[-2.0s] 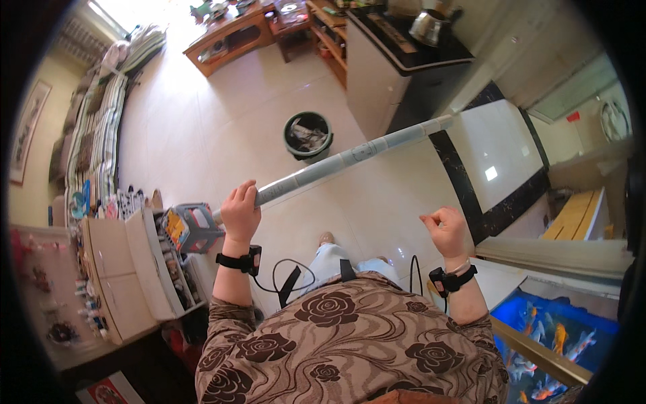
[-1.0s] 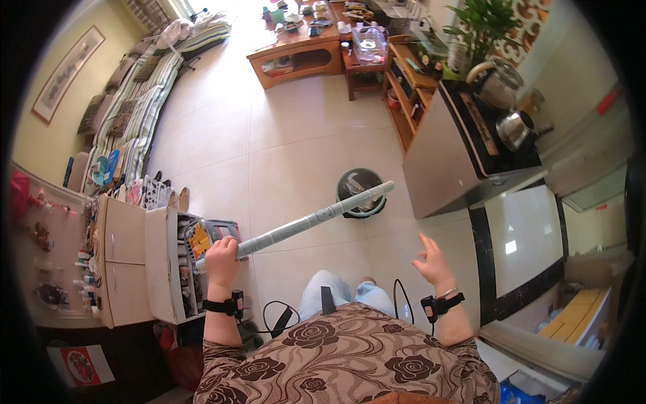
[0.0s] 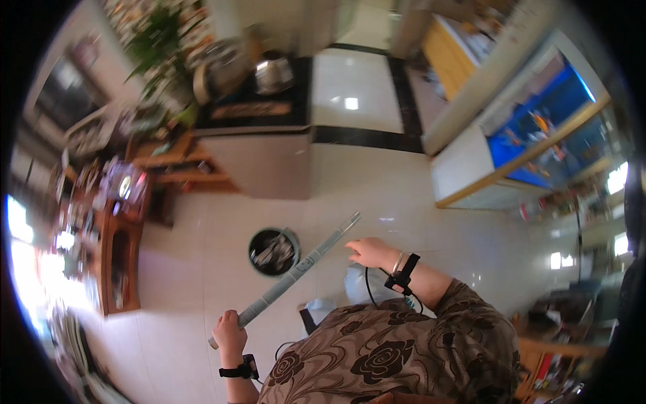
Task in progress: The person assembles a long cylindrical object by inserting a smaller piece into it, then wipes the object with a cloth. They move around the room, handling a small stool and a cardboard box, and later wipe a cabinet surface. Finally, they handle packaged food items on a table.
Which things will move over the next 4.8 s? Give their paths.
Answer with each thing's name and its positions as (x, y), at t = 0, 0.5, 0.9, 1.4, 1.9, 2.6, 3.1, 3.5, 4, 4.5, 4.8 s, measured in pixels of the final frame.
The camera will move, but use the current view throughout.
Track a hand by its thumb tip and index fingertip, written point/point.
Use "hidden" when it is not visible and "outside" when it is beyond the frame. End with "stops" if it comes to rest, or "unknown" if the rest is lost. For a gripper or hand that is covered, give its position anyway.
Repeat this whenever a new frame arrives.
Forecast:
long light-blue wrapped paper roll: (293, 276) (405, 130) (413, 66) (412, 34) (416, 25) (432, 20) (439, 22) (453, 26) (454, 26) (458, 27) (452, 23)
small grey-white cloth: hidden hidden hidden hidden (487, 30) (487, 30) (463, 25) (448, 20) (444, 22) (441, 18) (446, 15)
left hand: (236, 325)/(236, 316) (356, 179)/(348, 170) (378, 100)/(373, 92) (383, 51)/(379, 47) (392, 28)/(390, 24) (407, 13)/(407, 10) (419, 15)/(417, 13) (433, 21)/(431, 19) (435, 24)/(433, 22) (435, 24)/(434, 24) (426, 19)/(424, 19)
right hand: (353, 257)/(349, 246) (454, 199)/(453, 194) (449, 125)/(446, 123) (438, 70)/(437, 71) (441, 38)/(441, 39) (485, 31)/(487, 35) (464, 27)/(463, 29) (443, 19)/(442, 20) (446, 23)/(447, 25) (440, 18)/(440, 19) (447, 16)/(447, 16)

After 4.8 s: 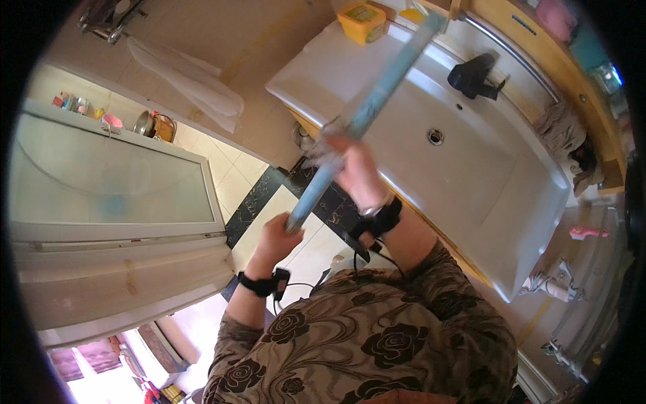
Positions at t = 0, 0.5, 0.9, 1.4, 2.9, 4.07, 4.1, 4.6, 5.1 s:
long light-blue wrapped paper roll: (358, 126) (327, 151) (249, 147) (289, 188) (150, 137) (139, 97) (138, 96) (126, 105) (129, 99)
small grey-white cloth: (325, 146) (401, 41) (495, 30) (470, 30) hidden hidden hidden hidden hidden
brown towel: hidden hidden hidden hidden hidden (113, 159) (113, 159) (106, 151) (107, 104)
left hand: (301, 231)/(294, 225) (244, 266)/(241, 261) (240, 268)/(235, 266) (249, 282)/(246, 276) (152, 143)/(155, 145) (121, 144)/(124, 151) (118, 149)/(121, 155) (109, 151)/(109, 151) (109, 108)/(103, 111)
right hand: (329, 140)/(324, 133) (422, 34)/(408, 27) (489, 19)/(501, 31) (469, 39)/(471, 22) (126, 111)/(130, 113) (141, 98)/(140, 98) (140, 98)/(139, 98) (126, 106)/(126, 106) (123, 104)/(118, 109)

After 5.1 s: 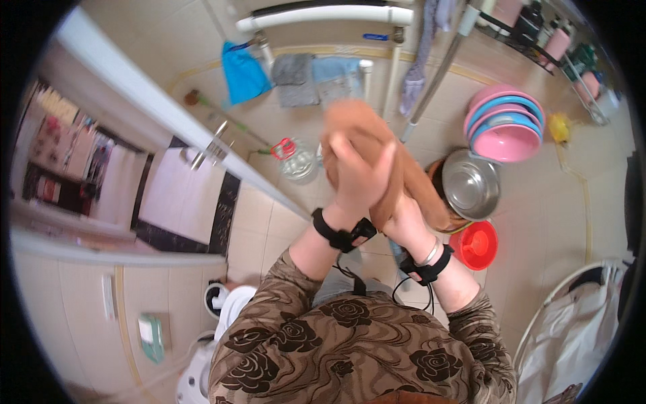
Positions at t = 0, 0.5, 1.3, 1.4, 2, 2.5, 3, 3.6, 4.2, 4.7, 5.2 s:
long light-blue wrapped paper roll: (379, 232) (300, 267) (141, 224) (132, 203) (103, 181) (88, 195) (78, 179) (77, 180) (72, 180) (75, 181) (69, 182)
brown towel: (378, 157) (232, 254) (100, 230) (101, 218) (97, 177) (86, 189) (74, 176) (96, 163) (81, 171) (73, 156) (74, 161)
left hand: (394, 148)/(361, 117) (192, 215)/(213, 228) (81, 230)/(86, 219) (90, 218)/(94, 206) (99, 173)/(96, 175) (78, 193)/(75, 201) (72, 177)/(73, 178) (59, 190)/(60, 191) (66, 184)/(68, 184) (69, 188)/(70, 185) (64, 187)/(65, 186)
right hand: (371, 205)/(380, 178) (304, 288)/(290, 274) (146, 233)/(141, 227) (136, 217)/(132, 210) (105, 174)/(106, 179) (91, 187)/(91, 192) (73, 180)/(72, 181) (97, 165)/(98, 166) (84, 168)/(83, 166) (73, 151)/(73, 155) (73, 155)/(74, 157)

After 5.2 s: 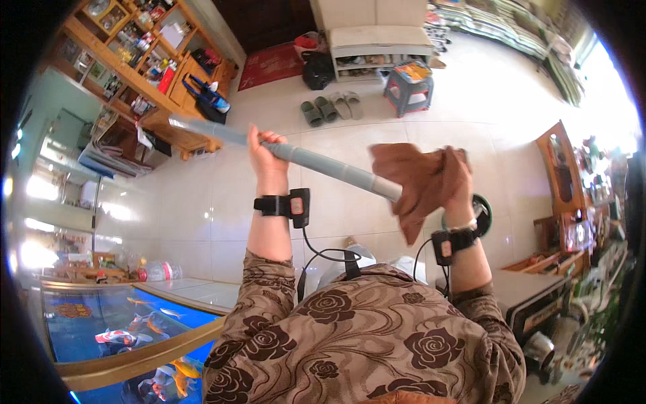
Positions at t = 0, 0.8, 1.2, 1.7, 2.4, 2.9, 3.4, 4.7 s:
long light-blue wrapped paper roll: (298, 157) (364, 32) (406, 5) (353, 34) (327, 49) (324, 53) (328, 58) (339, 25)
brown towel: (419, 182) (390, 74) (393, 7) (427, 14) (433, 55) (438, 64) (409, 72) (371, 41)
cream storage bench with padded lid: (380, 42) (380, 42) (380, 42) (380, 42) (378, 56) (379, 69) stops
left hand: (252, 125)/(261, 137) outside (389, 25)/(379, 10) (342, 41)/(341, 40) (332, 48)/(329, 51) (330, 54)/(327, 57) (333, 58)/(330, 62) (338, 23)/(335, 24)
right hand: (449, 149)/(439, 149) (389, 76)/(388, 66) (399, 7)/(399, 5) (435, 10)/(433, 11) (434, 49)/(434, 51) (441, 58)/(440, 59) (416, 69)/(409, 68) (370, 40)/(373, 41)

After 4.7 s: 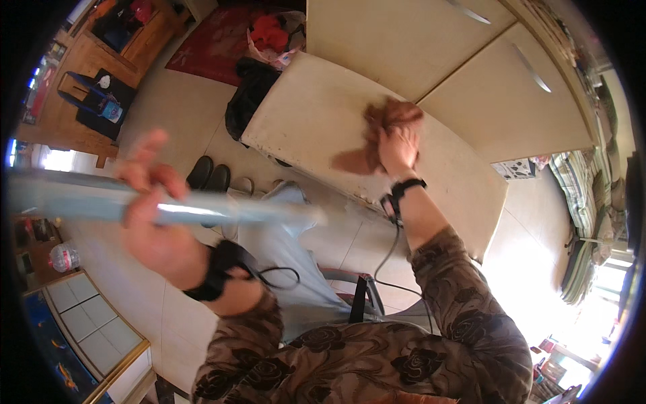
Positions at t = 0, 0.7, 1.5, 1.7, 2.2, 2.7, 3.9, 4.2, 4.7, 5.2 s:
long light-blue wrapped paper roll: (151, 205) (245, 141) (246, 164) (253, 172) (260, 150) (333, 42) (326, 168) (306, 184) (355, 149) (451, 193)
brown towel: (384, 131) (426, 131) (340, 154) (464, 217) (517, 248) (570, 197) (571, 238) hidden hidden hidden
cream storage bench with padded lid: (363, 146) (363, 146) (363, 146) (363, 146) (379, 150) (396, 132) (393, 150) stops
left hand: (150, 194)/(145, 183) (282, 165)/(276, 158) (255, 157)/(254, 148) (258, 158)/(257, 155) (254, 119)/(249, 115) (345, 17)/(335, 4) (337, 165)/(329, 154) (338, 197)/(325, 185) (365, 136)/(391, 140) (462, 202)/(461, 163)
right hand: (381, 131)/(390, 131) (440, 127)/(450, 113) (352, 190)/(353, 157) (455, 237)/(472, 223) (512, 248)/(513, 239) (563, 180)/(566, 177) (550, 241)/(558, 211) unknown

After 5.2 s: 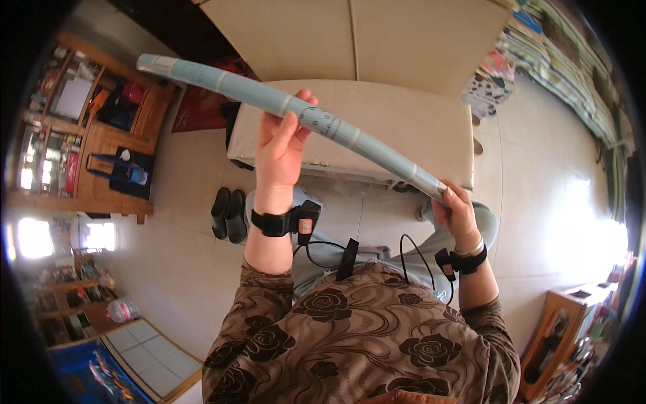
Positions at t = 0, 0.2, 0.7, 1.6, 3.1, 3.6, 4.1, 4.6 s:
long light-blue wrapped paper roll: (308, 115) (315, 126) (331, 146) (323, 151) (331, 150) (329, 153) (330, 144) (332, 138)
left hand: (288, 112)/(286, 94) (276, 112)/(275, 97) (264, 124)/(282, 118) (265, 131)/(280, 125) (254, 122)/(270, 106) (267, 120)/(282, 102) (255, 117)/(271, 103) (249, 114)/(267, 101)
right hand: (448, 187)/(429, 188) (457, 181)/(425, 186) (432, 210)/(424, 157) (428, 199)/(407, 166) (433, 204)/(437, 179) (425, 228)/(422, 211) (436, 205)/(442, 199) (427, 215)/(443, 206)

